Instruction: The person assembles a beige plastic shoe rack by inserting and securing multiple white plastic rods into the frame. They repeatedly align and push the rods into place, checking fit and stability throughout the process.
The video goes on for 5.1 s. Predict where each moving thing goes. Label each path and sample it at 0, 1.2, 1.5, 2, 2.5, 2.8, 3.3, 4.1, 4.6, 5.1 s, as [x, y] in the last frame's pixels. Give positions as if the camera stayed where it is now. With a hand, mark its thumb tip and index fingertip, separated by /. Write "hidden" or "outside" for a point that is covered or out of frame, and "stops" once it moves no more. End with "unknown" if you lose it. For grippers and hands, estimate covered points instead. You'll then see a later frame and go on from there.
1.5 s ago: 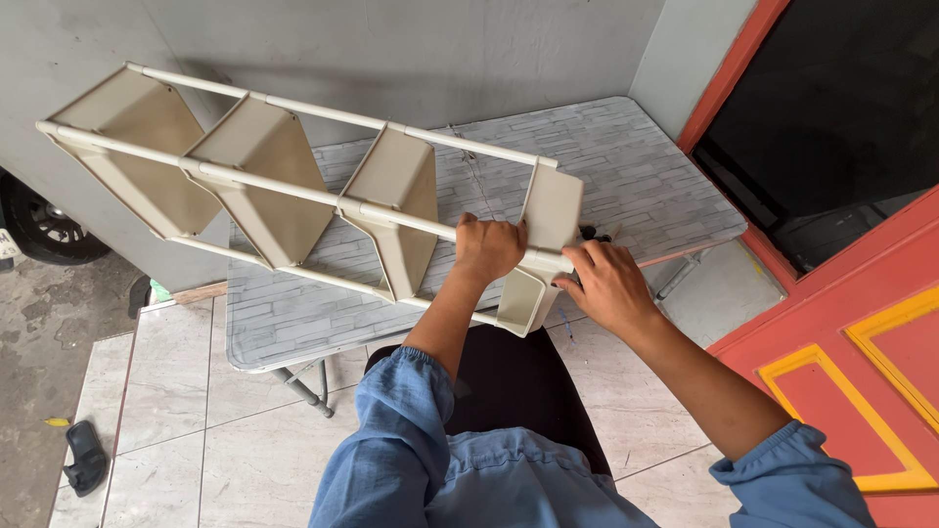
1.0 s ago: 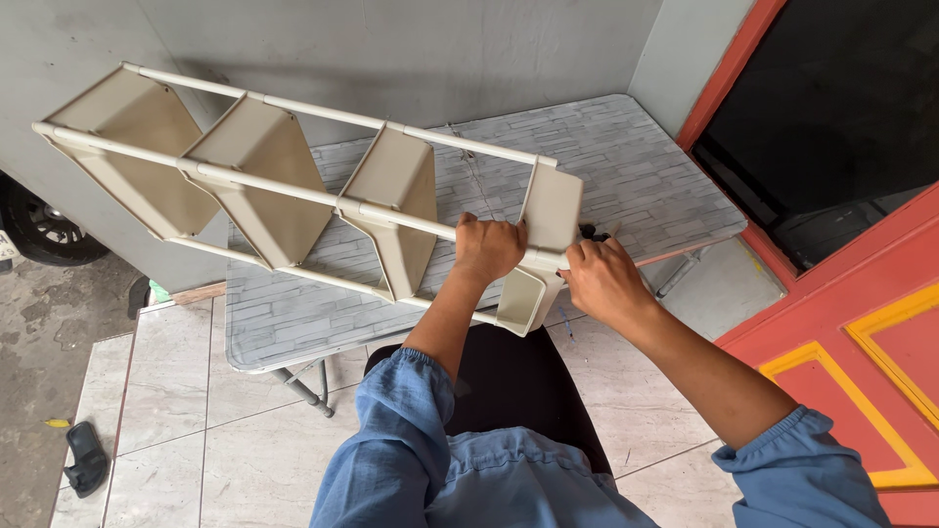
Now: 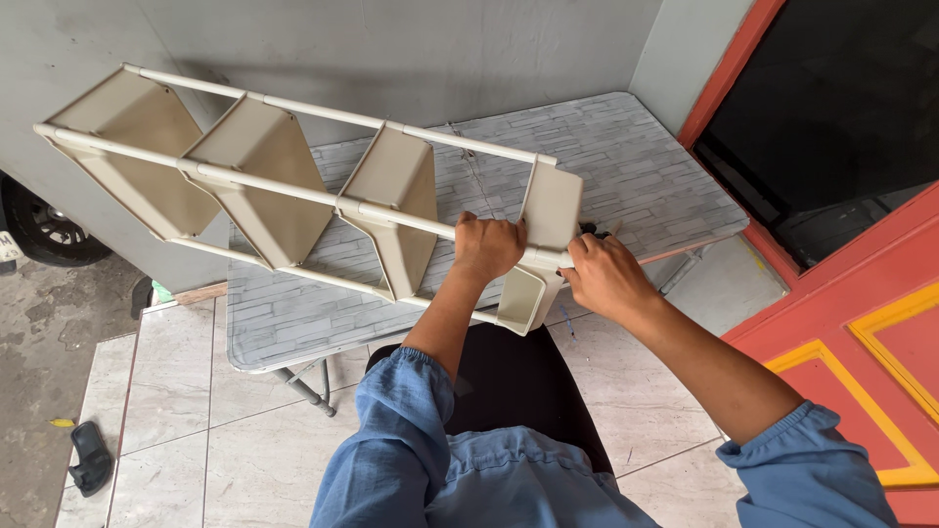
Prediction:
black caster wheel with white stem: hidden hidden hidden hidden hidden hidden hidden hidden [610, 262] [602, 290]
left hand: [519, 222]/[502, 252] [519, 223]/[501, 253] [520, 223]/[501, 256] [520, 222]/[502, 252] [519, 224]/[501, 255] [519, 224]/[500, 257] [519, 224]/[500, 255] [517, 225]/[498, 257] [516, 226]/[502, 248] [505, 227]/[499, 218]
right hand: [565, 273]/[578, 257] [561, 273]/[567, 256] [556, 281]/[568, 246] [560, 274]/[569, 251] [560, 273]/[572, 256] [560, 274]/[570, 257] [562, 273]/[570, 253] [567, 274]/[572, 257] [595, 267]/[603, 246] [610, 272]/[605, 271]

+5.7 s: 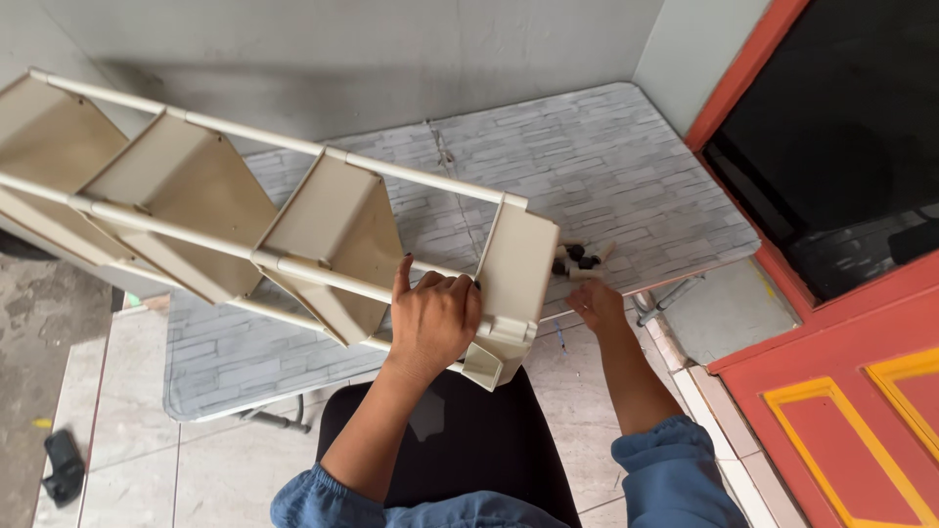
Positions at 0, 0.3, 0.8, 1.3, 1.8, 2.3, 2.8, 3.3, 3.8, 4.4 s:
beige four-tier plastic rack: [264, 258] [268, 262] [273, 263] [271, 274] [268, 282] [269, 262] [280, 264] [288, 271] [284, 266] [279, 265]
left hand: [468, 288]/[462, 300] [471, 291]/[466, 301] [472, 298]/[467, 304] [464, 296]/[462, 292] [457, 327]/[441, 316] [438, 270]/[437, 265] [423, 219]/[447, 176] [421, 209]/[423, 180] [399, 209]/[424, 173] [371, 288]/[365, 260]
right hand: [584, 279]/[596, 276] [574, 274]/[611, 268] [561, 250]/[580, 246] [552, 349]/[562, 307] [510, 360]/[518, 307] [524, 333]/[535, 292] [517, 201]/[516, 185] [495, 204]/[490, 212] [496, 213]/[494, 184] [525, 367]/[556, 317]

